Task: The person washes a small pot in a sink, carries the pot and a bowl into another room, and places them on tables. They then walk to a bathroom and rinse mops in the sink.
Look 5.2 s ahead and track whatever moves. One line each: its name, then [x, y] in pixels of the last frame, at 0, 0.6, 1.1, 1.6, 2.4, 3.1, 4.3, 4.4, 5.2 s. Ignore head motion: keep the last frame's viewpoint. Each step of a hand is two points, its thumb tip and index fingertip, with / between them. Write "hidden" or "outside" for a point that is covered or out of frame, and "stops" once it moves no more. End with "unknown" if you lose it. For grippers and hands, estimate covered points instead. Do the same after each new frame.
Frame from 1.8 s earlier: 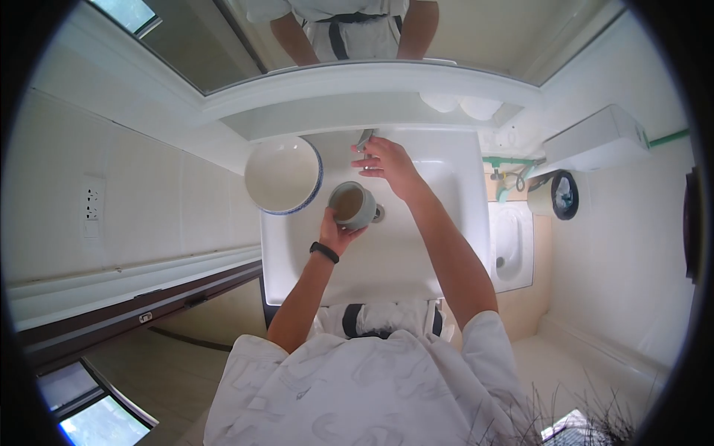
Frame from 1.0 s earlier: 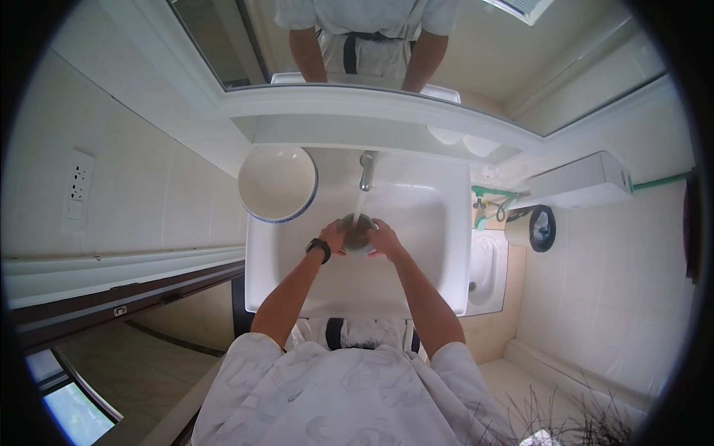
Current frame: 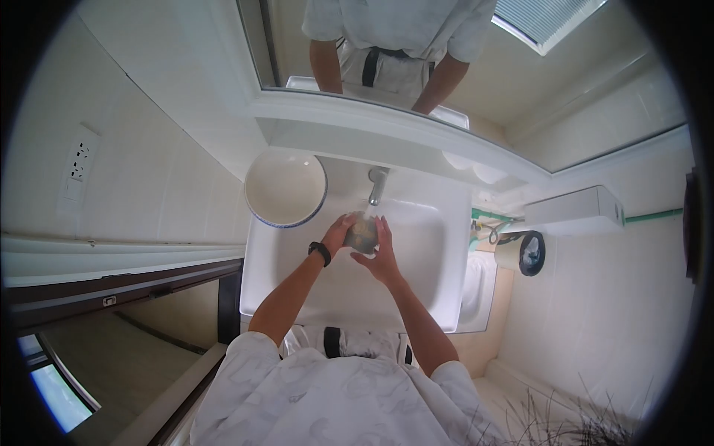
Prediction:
small blue-gray ceramic pot: [361, 233] [356, 237] [363, 235] [360, 231] [361, 232] [355, 236] [356, 222] [355, 231] [375, 251]
left hand: [352, 214]/[358, 219] [351, 223]/[348, 222] [363, 226]/[356, 217] [357, 217]/[353, 210] [360, 226]/[356, 213] [344, 230]/[339, 219] [346, 230]/[339, 206] [344, 239]/[340, 212] [356, 259]/[360, 227]
right hand: [356, 251]/[376, 217] [372, 233]/[373, 222] [379, 225]/[379, 222] [375, 218]/[374, 216] [381, 224]/[377, 223] [371, 231]/[359, 225] [381, 229]/[393, 204] [380, 241]/[398, 224] [392, 271]/[401, 256]

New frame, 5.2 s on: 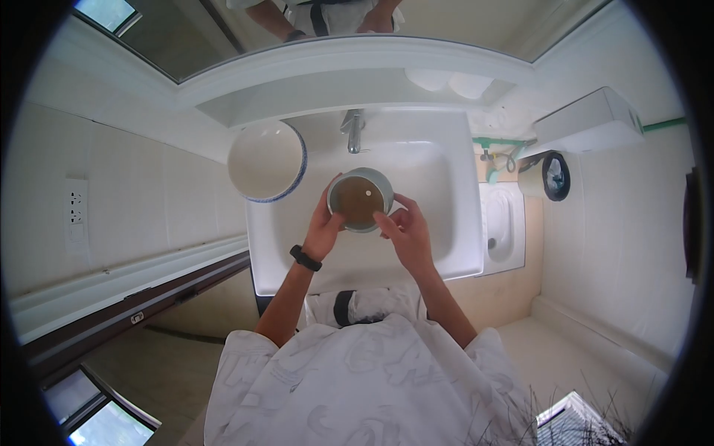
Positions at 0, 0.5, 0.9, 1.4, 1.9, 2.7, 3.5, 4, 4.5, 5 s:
small blue-gray ceramic pot: [360, 200] [369, 204] [370, 207] [363, 221] [360, 230] [364, 230] [375, 219] [394, 210] stops
left hand: [343, 214]/[340, 179] [350, 213]/[344, 182] [362, 240]/[368, 220] [353, 206]/[350, 190] [352, 210]/[361, 201] [354, 211]/[360, 193] [353, 206]/[348, 187] [353, 222]/[343, 212] [356, 222]/[342, 202] [350, 184]/[346, 172]
right hand: [381, 217]/[391, 199] [392, 213]/[393, 199] [390, 215]/[394, 205] [378, 224]/[387, 214] [372, 232]/[384, 220] [371, 235]/[390, 216] [388, 227]/[402, 209] [413, 217]/[421, 205] [410, 216]/[417, 205] [416, 214]/[420, 206]

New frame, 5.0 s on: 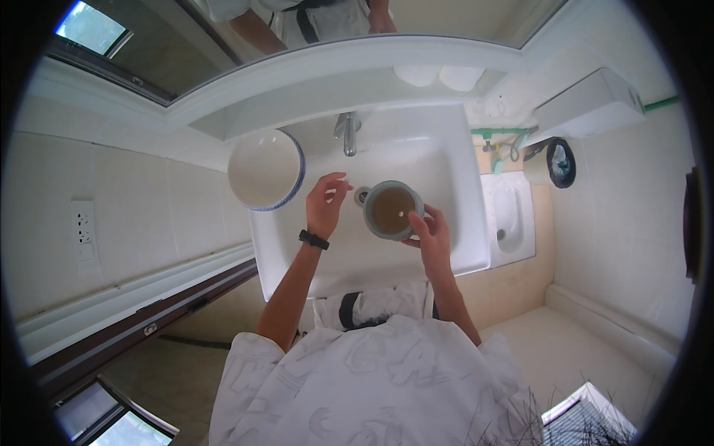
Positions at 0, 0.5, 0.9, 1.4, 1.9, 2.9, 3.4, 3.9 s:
small blue-gray ceramic pot: [394, 210] [401, 196] [398, 190] [408, 187] [414, 190] [409, 193] [396, 179] [356, 187]
left hand: [347, 187]/[343, 176] [370, 195]/[371, 190] [375, 202]/[375, 193] [362, 197]/[363, 180] [368, 206]/[365, 182] [354, 165]/[356, 163] [356, 181]/[353, 174] [341, 189]/[334, 172]
right hand: [413, 214]/[419, 205] [399, 209]/[426, 185] [397, 214]/[424, 177] [412, 210]/[441, 179] [422, 210]/[445, 183] [432, 206]/[430, 190] [394, 196]/[419, 168] [365, 183]/[360, 184]

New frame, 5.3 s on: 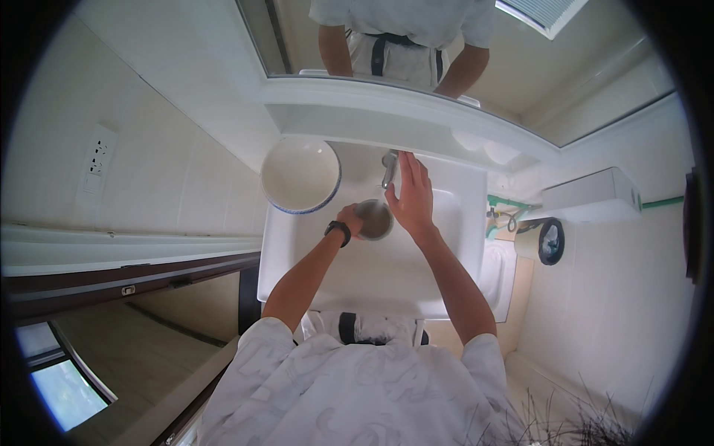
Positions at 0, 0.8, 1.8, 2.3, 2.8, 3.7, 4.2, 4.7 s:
small blue-gray ceramic pot: [373, 220] [387, 230] [420, 240] [394, 279] [415, 266] [410, 253] [440, 237] [410, 264]
left hand: [362, 221]/[366, 207] [361, 236]/[371, 209] [359, 228]/[370, 220] [369, 249]/[391, 244] [379, 237]/[382, 231] [401, 256]/[408, 228] [379, 245]/[384, 224] [297, 198]/[306, 198]
right hand: [394, 186]/[403, 154] [388, 234]/[399, 214] [421, 232]/[432, 247] [395, 302]/[414, 303] [427, 260]/[433, 276] [436, 237]/[419, 238] [466, 217]/[448, 218] [424, 246]/[424, 259]

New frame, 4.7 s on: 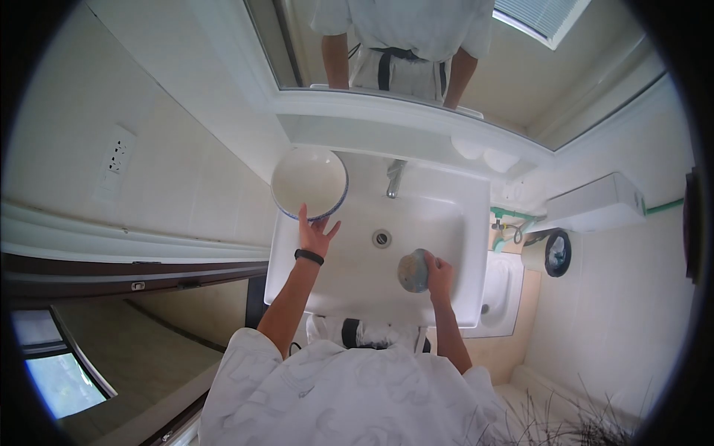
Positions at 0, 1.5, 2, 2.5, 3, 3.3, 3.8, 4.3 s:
small blue-gray ceramic pot: [414, 271] [424, 264] [425, 270] [423, 272] [422, 280] [394, 292] [275, 350] [244, 344]
white bowl with blue floral pattern: [310, 184] [340, 211] [342, 217] [340, 214] [295, 265] [249, 370] [250, 431] [205, 411]
left hand: [305, 204]/[315, 205] [303, 227]/[307, 195] [309, 231]/[314, 199] [312, 228]/[304, 198] [265, 298]/[242, 272] [243, 401]/[228, 389] outside/[258, 437] [220, 428]/[218, 424]
right hand: [427, 253]/[427, 267] [434, 254]/[436, 257] [447, 256]/[436, 254] [448, 258]/[433, 254] [439, 269]/[432, 269] [414, 282]/[403, 278] [276, 348]/[280, 346] [239, 340]/[245, 339]

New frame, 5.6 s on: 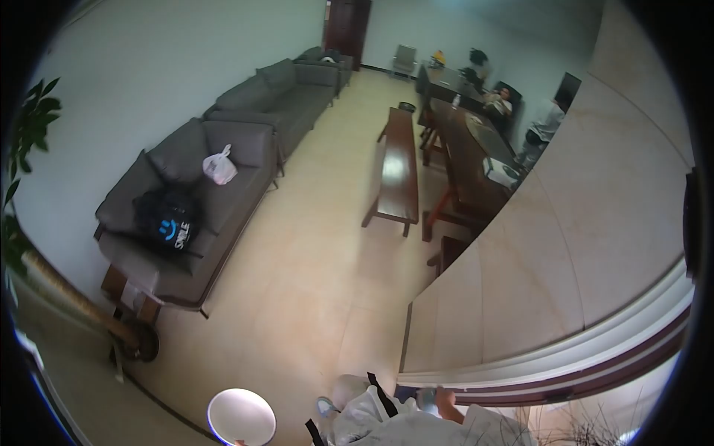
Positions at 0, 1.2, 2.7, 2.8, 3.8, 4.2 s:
small blue-gray ceramic pot: [427, 400] [298, 191] [371, 85] [376, 80] [415, 59] [427, 60]
white bowl with blue floral pattern: [242, 418] [240, 146] [351, 63] [353, 61] [397, 57] [405, 57]
left hand: [236, 439]/[234, 440] [232, 154]/[228, 154] [347, 61]/[346, 63] [349, 59]/[348, 61] [394, 54]/[394, 57] [403, 54]/[402, 57]
right hand: [434, 387]/[438, 391] [309, 185]/[307, 191] [369, 85]/[370, 86] [373, 79]/[374, 80] [413, 59]/[414, 58] [425, 60]/[425, 60]

